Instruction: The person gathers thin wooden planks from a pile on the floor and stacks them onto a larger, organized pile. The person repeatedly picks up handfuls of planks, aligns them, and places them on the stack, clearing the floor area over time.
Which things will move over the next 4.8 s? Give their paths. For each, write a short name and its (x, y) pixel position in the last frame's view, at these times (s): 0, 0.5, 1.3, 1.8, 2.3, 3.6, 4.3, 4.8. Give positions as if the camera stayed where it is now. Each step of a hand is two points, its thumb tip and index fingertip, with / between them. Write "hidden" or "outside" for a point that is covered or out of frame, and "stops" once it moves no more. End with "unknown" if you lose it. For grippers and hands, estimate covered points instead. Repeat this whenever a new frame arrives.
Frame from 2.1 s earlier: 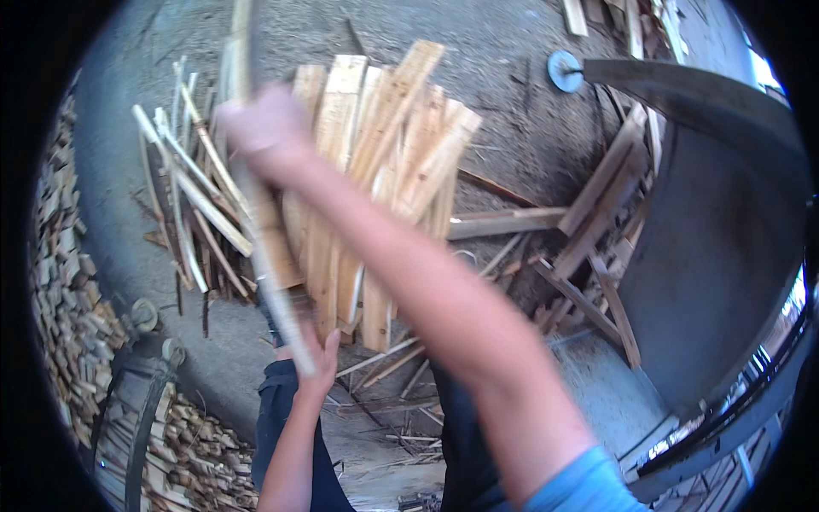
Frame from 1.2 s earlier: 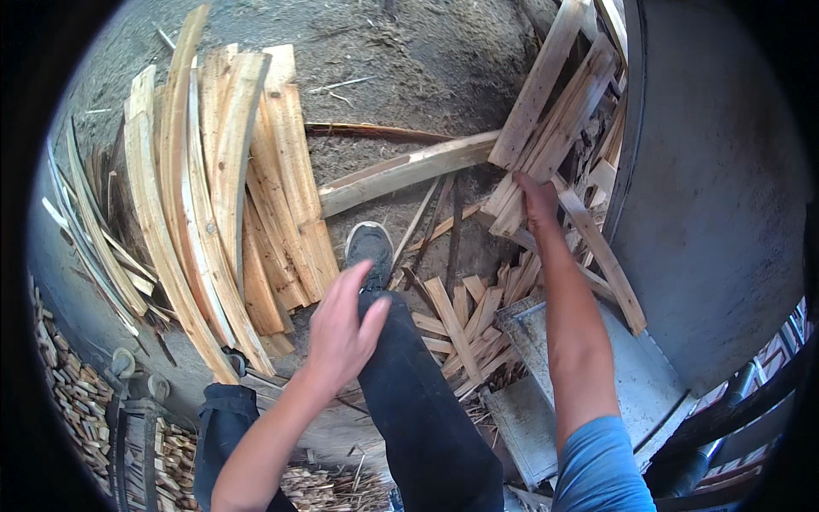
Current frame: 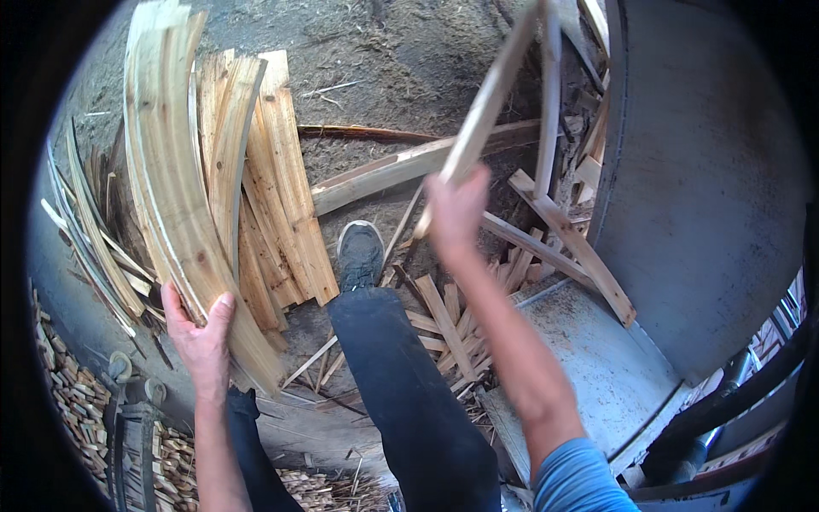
bunch of thin dark wood strips: hidden hidden hidden hidden hidden (474, 32) (447, 195) (441, 202)
handful of wide pale planks: (179, 211) (164, 230) (169, 223) (169, 223) hidden hidden hidden hidden
flat wooden plank: (480, 122) (223, 206) (281, 115) stops
pair of narrow pale planks: (573, 246) (573, 246) (513, 258) (232, 256) (178, 190) (171, 192) stops
slim pale wooden plank: (548, 102) (548, 102) (548, 102) (548, 102) (538, 103) (355, 139) (321, 184) (324, 168)
left hand: (223, 295)/(189, 267) (192, 281)/(142, 254) (364, 362)/(349, 326) (305, 287)/(271, 248) (207, 244)/(142, 211) (361, 199)/(368, 148) (311, 175)/(318, 135) (262, 399)/(254, 369)
right hand: (430, 179)/(462, 167) (466, 259)/(499, 224) (558, 307)/(565, 285) (320, 356)/(322, 302) (504, 169)/(531, 162) (481, 42)/(494, 42) (403, 235)/(461, 229) (407, 232)/(443, 239)

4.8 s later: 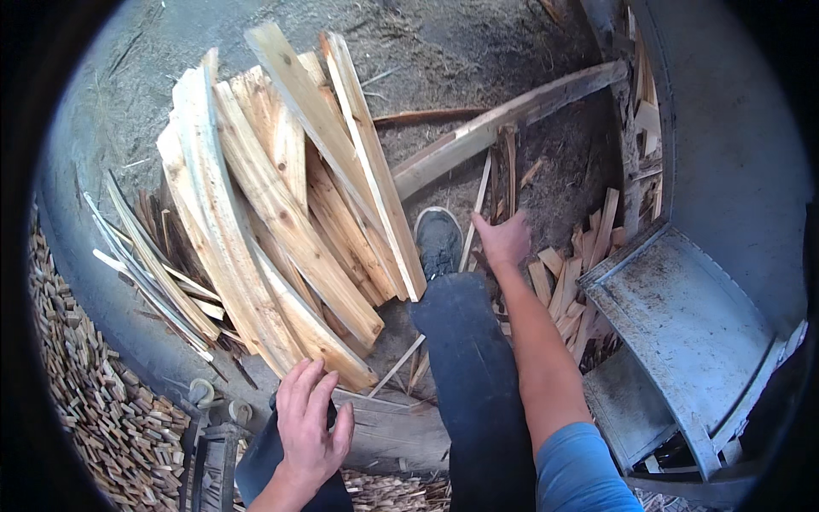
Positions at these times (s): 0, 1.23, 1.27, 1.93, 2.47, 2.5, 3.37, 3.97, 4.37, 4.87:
large bundle of pale wooden planks: (288, 218) (288, 218) (288, 218) (288, 218) (288, 218) (288, 218) (288, 218) (290, 212) (294, 217) (266, 230)
bunch of thin dark wood strips: (504, 179) (506, 198) (510, 197) (643, 185) (228, 283) (224, 304) (176, 272) stops
left hand: (344, 408)/(332, 377) (359, 377)/(360, 348) (358, 378)/(358, 349) (389, 398)/(366, 361) (170, 428)/(200, 338) (170, 424)/(198, 343) (211, 225)/(218, 233) (217, 224)/(245, 212) (213, 221)/(247, 209) (198, 223)/(246, 206)
right hand: (477, 217)/(515, 217) (484, 213)/(493, 222) (489, 214)/(497, 225) (602, 196)/(600, 202) (125, 386)/(156, 329) (120, 390)/(153, 331) (435, 89)/(417, 124) (360, 120)/(348, 138) (362, 119)/(347, 138) (331, 154)/(315, 171)

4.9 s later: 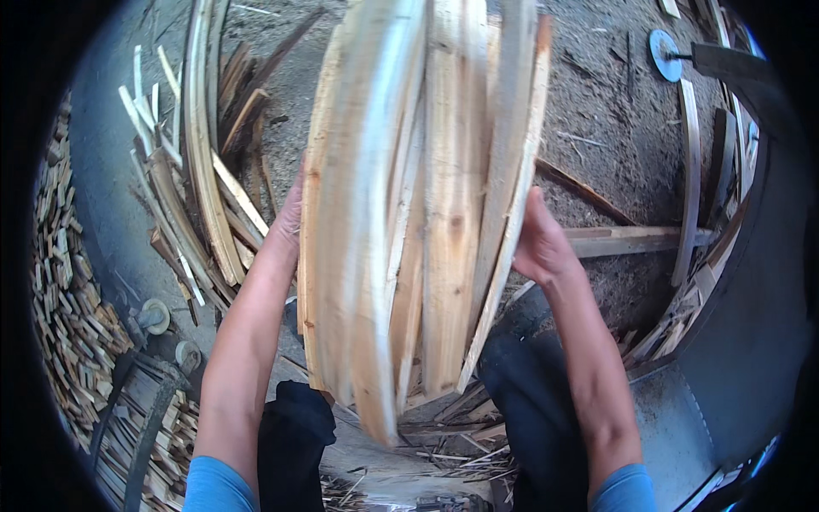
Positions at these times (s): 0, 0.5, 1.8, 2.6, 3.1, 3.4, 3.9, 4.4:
left hand: (315, 139)/(361, 154) (305, 160)/(357, 166) unknown

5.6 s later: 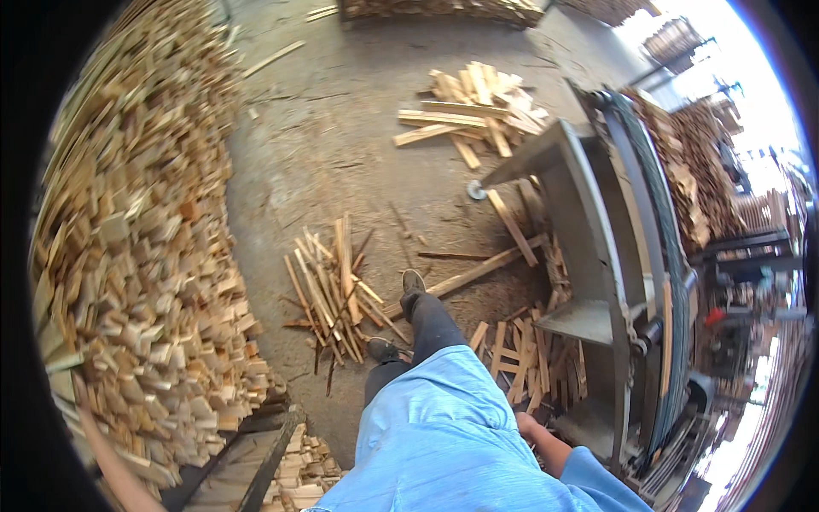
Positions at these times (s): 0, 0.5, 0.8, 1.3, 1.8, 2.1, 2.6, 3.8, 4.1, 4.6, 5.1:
left hand: (70, 358)/(72, 352) (224, 369)/(205, 350) (380, 379)/(377, 389) (389, 296)/(388, 307) (356, 220)/(345, 227) (354, 105)/(344, 103) (357, 86)/(351, 89) (390, 95)/(392, 98) (421, 123)/(422, 125) (455, 208)/(455, 208) (476, 327)/(474, 320)
right hand: (498, 423)/(507, 421) (504, 357)/(506, 354) (513, 338)/(511, 337) (525, 310)/(523, 315) (488, 268)/(488, 278) (467, 185)/(464, 197) (440, 141)/(435, 155) (311, 164)/(302, 167) (321, 189)/(316, 191) (334, 232)/(329, 231) (375, 351)/(369, 348)

